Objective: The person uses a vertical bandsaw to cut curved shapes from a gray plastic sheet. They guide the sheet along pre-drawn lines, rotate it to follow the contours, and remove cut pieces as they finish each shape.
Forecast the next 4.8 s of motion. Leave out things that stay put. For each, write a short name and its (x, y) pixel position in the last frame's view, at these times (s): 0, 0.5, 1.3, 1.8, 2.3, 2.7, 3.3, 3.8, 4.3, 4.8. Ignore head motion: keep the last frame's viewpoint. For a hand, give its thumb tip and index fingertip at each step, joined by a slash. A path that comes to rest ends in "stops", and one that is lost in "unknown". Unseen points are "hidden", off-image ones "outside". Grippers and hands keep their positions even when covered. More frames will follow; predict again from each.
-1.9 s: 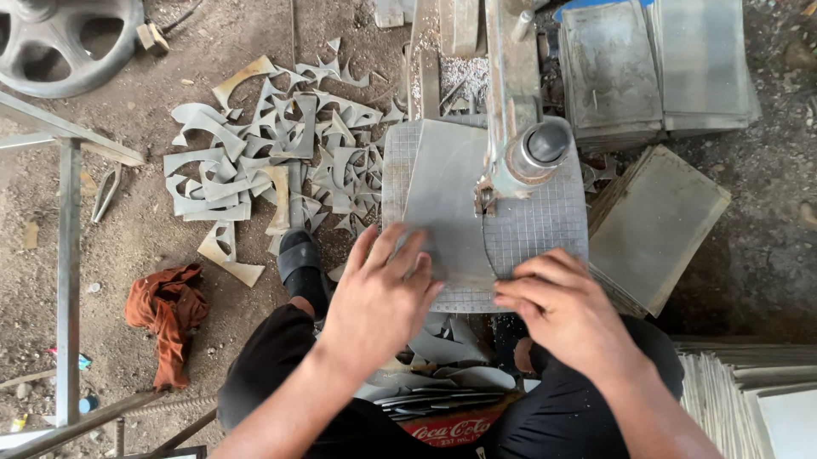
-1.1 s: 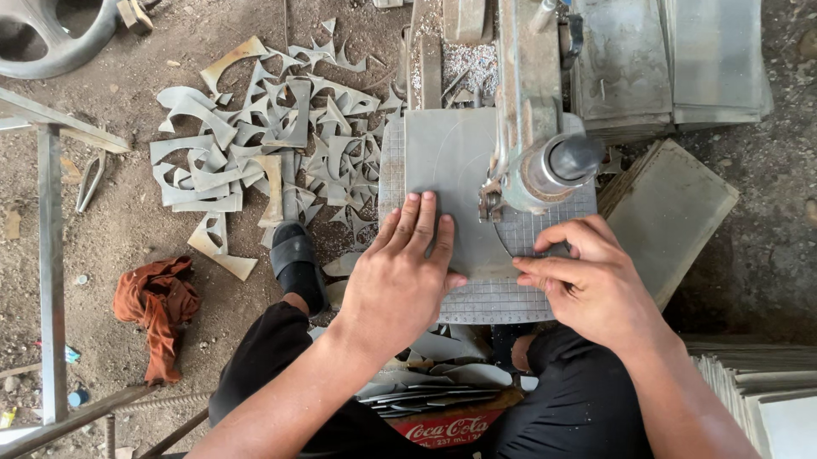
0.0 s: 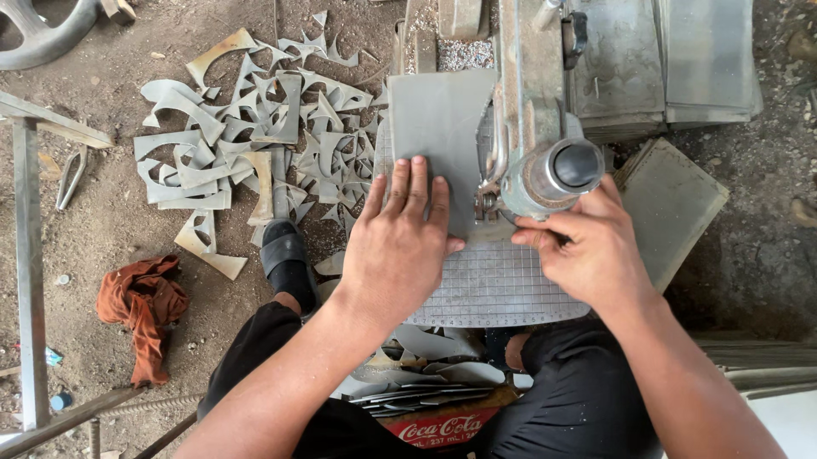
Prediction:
gray plastic sheet: (440, 159) (408, 183) (399, 172) (396, 182) (458, 307) (464, 308) (468, 298) (467, 284) (464, 265) (463, 248)
left hand: (457, 243)/(433, 179) (438, 264)/(436, 207) (429, 253)/(436, 191) (439, 258)/(439, 195) (458, 380)/(457, 316) (438, 326)/(449, 274) (450, 332)/(456, 281) (447, 311)/(455, 268) (444, 285)/(456, 247) (443, 264)/(457, 227)
right hand: (531, 234)/(519, 213) (543, 183)/(537, 163) (549, 148)/(553, 146) (546, 118)/(537, 100) (511, 298)/(504, 269) (536, 297)/(520, 266) (537, 281)/(521, 250) (529, 269)/(517, 234) (527, 242)/(517, 218) (518, 225)/(524, 202)

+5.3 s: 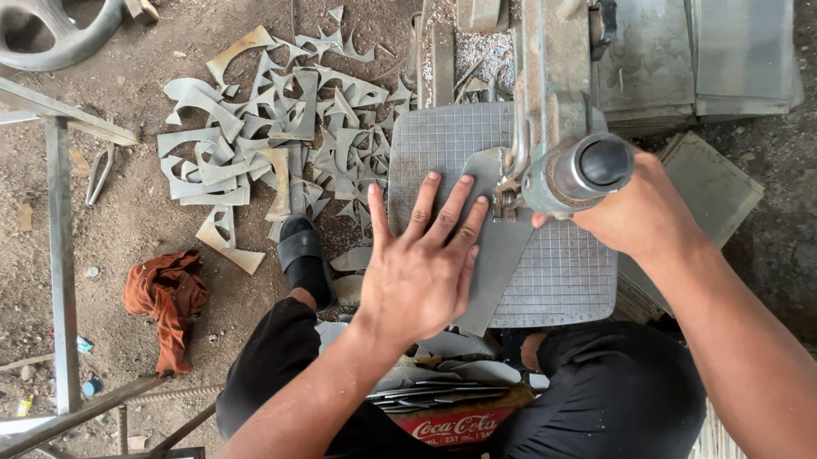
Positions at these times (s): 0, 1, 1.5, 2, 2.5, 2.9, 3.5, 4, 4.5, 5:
gray plastic sheet: (483, 237) (490, 214) (490, 199) (487, 190) (485, 163) (479, 157) (463, 156) (456, 153) (440, 153) (436, 198)
left hand: (469, 251)/(478, 200) (486, 221)/(466, 167) (471, 206)/(467, 147) (471, 191)/(461, 134) (474, 169)/(449, 116) (470, 147)/(443, 102) (454, 139)/(485, 86) (474, 129)/(460, 78) (462, 221)/(475, 129) (481, 233)/(430, 151)
right hand: (546, 196)/(541, 189) (517, 304)/(521, 257) (527, 278)/(529, 229) (534, 246)/(530, 201) (537, 186)/(536, 165) (536, 161)/(533, 129) (521, 121)/(522, 92) (509, 90)/(507, 67) (484, 73)/(476, 52) (507, 111)/(515, 82)

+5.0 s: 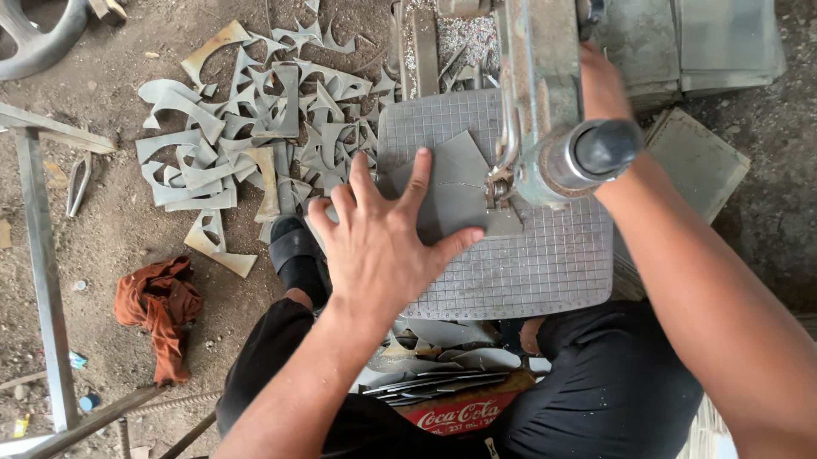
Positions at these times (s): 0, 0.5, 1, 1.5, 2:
gray plastic sheet: (431, 201) (450, 226) (440, 214) (439, 195) (447, 203)
left hand: (480, 235)/(422, 152) (484, 261)/(414, 186) (467, 242)/(430, 169) (463, 219)/(430, 148) (432, 218)/(387, 171)
right hand: (501, 106)/(508, 75) (539, 212)/(521, 202) (533, 192)/(525, 171) (545, 183)/(537, 160) (513, 261)/(517, 239)

